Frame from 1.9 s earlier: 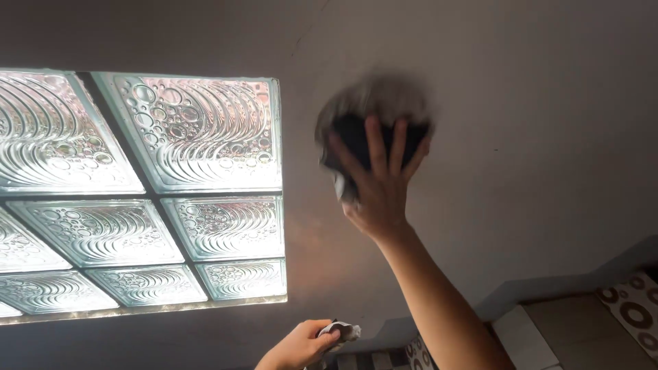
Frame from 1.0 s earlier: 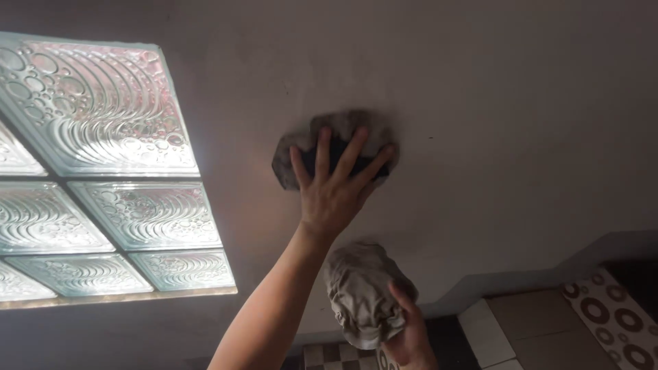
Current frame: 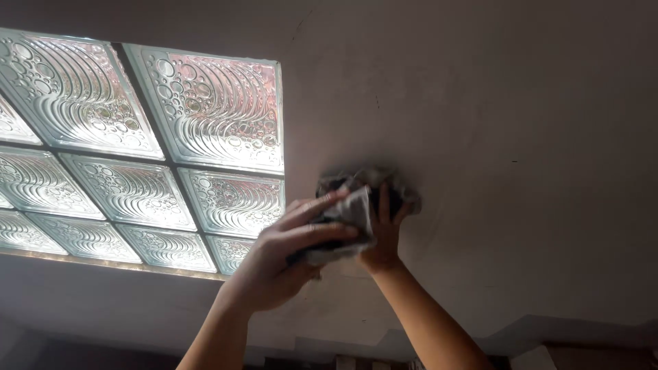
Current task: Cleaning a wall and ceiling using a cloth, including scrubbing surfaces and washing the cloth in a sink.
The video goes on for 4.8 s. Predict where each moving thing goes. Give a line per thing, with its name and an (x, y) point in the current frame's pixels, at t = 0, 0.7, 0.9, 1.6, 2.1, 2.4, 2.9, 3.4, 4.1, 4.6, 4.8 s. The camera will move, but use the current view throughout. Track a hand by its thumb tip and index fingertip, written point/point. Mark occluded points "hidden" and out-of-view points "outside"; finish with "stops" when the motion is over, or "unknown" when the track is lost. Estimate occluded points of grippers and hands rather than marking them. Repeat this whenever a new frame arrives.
gray cloth with black scrub pad: (339, 226) (325, 210) (323, 246) (378, 86) (337, 251) (356, 286) (503, 119) (390, 268) (328, 112) (312, 250) (311, 275)
gray cloth with black scrub pad: (382, 193) (353, 339) (355, 316) (506, 74) (395, 259) (400, 274) (602, 127) (432, 281) (423, 131) (360, 266) (354, 288)
left hand: (332, 259)/(352, 238) (353, 225)/(365, 212) (334, 264)/(351, 252) (433, 112)/(442, 72) (351, 271)/(365, 251) (368, 309)/(378, 291) (544, 141)/(564, 119) (396, 289)/(416, 272) (370, 141)/(367, 112) (327, 262)/(336, 250) (316, 298)/(327, 277)
right hand: (336, 226)/(336, 197) (366, 334)/(364, 346) (368, 310)/(349, 317) (430, 116)/(451, 77) (365, 276)/(373, 254) (387, 306)/(384, 282) (535, 169)/(571, 128) (400, 302)/(420, 279) (360, 179)/(374, 140) (337, 283)/(336, 267) (339, 316)/(336, 292)

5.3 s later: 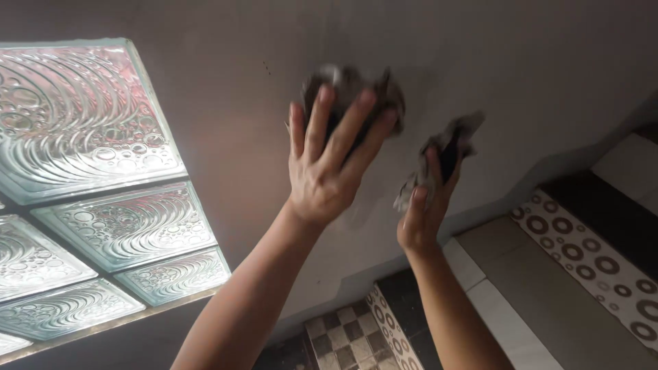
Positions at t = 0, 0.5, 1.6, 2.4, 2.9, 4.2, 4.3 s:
gray cloth with black scrub pad: (350, 106) (347, 162) (399, 69) (391, 185) (377, 93) (408, 128) (391, 182)
gray cloth with black scrub pad: (442, 159) (410, 148) (468, 60) (436, 201) (427, 114) (458, 220) (479, 212)
left hand: (375, 134)/(388, 111) (364, 180)/(381, 156) (425, 83)/(432, 58) (397, 203)/(418, 188) (395, 112)/(405, 94) (417, 149)/(434, 131) (389, 198)/(412, 184)
right hand: (418, 192)/(423, 152) (373, 171)/(382, 146) (434, 100)/(444, 58) (455, 183)/(422, 190) (393, 146)/(391, 120) (475, 214)/(455, 212) (493, 208)/(469, 202)

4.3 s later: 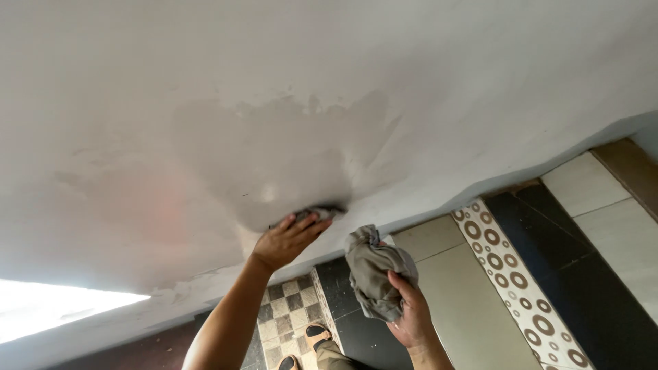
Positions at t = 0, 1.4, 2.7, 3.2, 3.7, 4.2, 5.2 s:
gray cloth with black scrub pad: (308, 217) (230, 206) (79, 337) (118, 278) (270, 208) (267, 300) outside
gray cloth with black scrub pad: (378, 273) (323, 278) (245, 195) (314, 290) (332, 291) (361, 220) (306, 283)
left hand: (306, 232)/(328, 223) (278, 199)/(253, 222) outside/(56, 315) (123, 291)/(96, 268) (290, 214)/(307, 201) (275, 311)/(286, 299) (59, 259)/outside
right hand: (389, 277)/(377, 256) (333, 293)/(317, 299) (213, 231)/(198, 213) (305, 308)/(318, 312) (340, 280)/(320, 281) (367, 238)/(349, 215) (293, 296)/(303, 300)

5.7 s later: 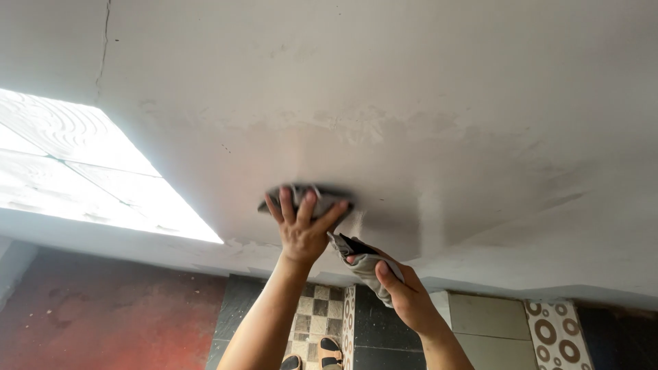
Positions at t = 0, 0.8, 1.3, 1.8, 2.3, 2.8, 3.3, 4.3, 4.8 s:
gray cloth with black scrub pad: (306, 201) (199, 257) (198, 278) (206, 104) (233, 225) (487, 282) (647, 173) (441, 304) (589, 241)
gray cloth with black scrub pad: (366, 265) (283, 146) (280, 232) (301, 255) (350, 278) (642, 157) (621, 200) (590, 268) (464, 265)
left hand: (341, 208)/(346, 199) (165, 263)/(180, 235) (171, 282)/(180, 257) (270, 122)/(235, 88) (241, 227)/(222, 225) (495, 332)/(509, 269) outside (442, 304)/(455, 298) (575, 269)/(634, 259)
right hand: (380, 261)/(351, 259) (247, 173)/(232, 150) (270, 258)/(273, 258) (303, 256)/(290, 270) (362, 270)/(338, 275) (536, 180)/(580, 153) (420, 269)/(410, 249) (547, 285)/(559, 259) (434, 278)/(437, 256)

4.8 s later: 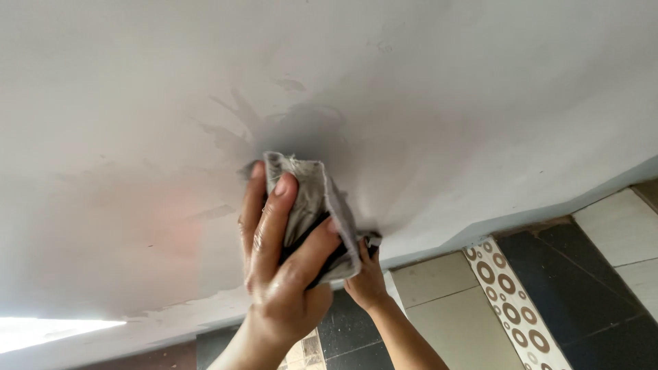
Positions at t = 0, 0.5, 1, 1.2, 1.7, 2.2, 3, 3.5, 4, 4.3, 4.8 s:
gray cloth with black scrub pad: (308, 216) (356, 222) (344, 281) (386, 242) (351, 201) (329, 263) (347, 188) (320, 263) (459, 142) (427, 186) (368, 258)
gray cloth with black scrub pad: (367, 245) (386, 271) (439, 240) (502, 207) (427, 199) (369, 282) (426, 183) (370, 270) (555, 170) (484, 184) (424, 273)
left hand: (323, 246)/(336, 223) (386, 226)/(402, 217) (343, 293)/(361, 287) (393, 261)/(412, 257) (385, 220)/(405, 198) (337, 282)/(353, 267) (370, 210)/(392, 188) (316, 271)/(345, 263) (499, 175)/(525, 142) (443, 206)/(474, 180) (380, 281)/(390, 264)
right hand: (344, 268)/(338, 247) (378, 295)/(370, 265) (417, 259)/(427, 233) (447, 224)/(480, 199) (382, 220)/(397, 191) (354, 292)/(354, 273) (375, 212)/(379, 186) (359, 290)/(354, 269) (491, 199)/(528, 162) (441, 204)/(452, 176) (414, 282)/(421, 258)

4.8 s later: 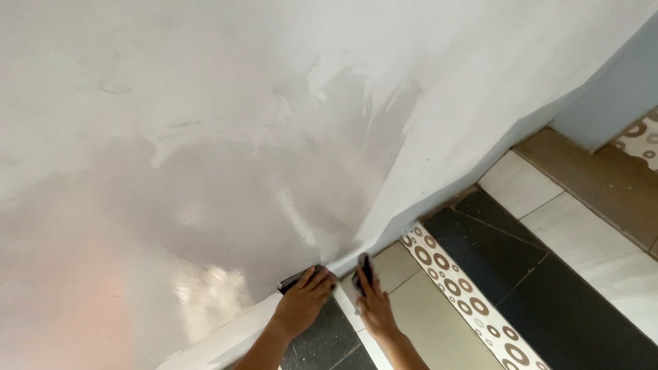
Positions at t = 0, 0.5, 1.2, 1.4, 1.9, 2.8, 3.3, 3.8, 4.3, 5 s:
gray cloth with black scrub pad: (305, 280) (337, 121) (275, 303) (273, 311) (169, 261) outside (110, 348) outside outside (375, 237)
gray cloth with black scrub pad: (363, 277) (408, 124) (326, 295) (328, 291) (271, 227) (171, 265) (206, 301) outside outside (430, 368)
left hand: (323, 299)/(329, 279) (385, 156)/(396, 113) (293, 317)/(304, 295) (269, 325)/(280, 299) (220, 260)/(220, 238) (33, 351)/outside (136, 349)/(151, 328) outside outside (413, 241)/(385, 271)
right hand: (355, 290)/(357, 263) (372, 167)/(392, 126) (322, 308)/(318, 285) (335, 302)/(331, 270) (229, 265)/(231, 234) (149, 304)/(146, 252) (199, 322)/(180, 319) (305, 361)/(303, 352) outside outside/(433, 316)

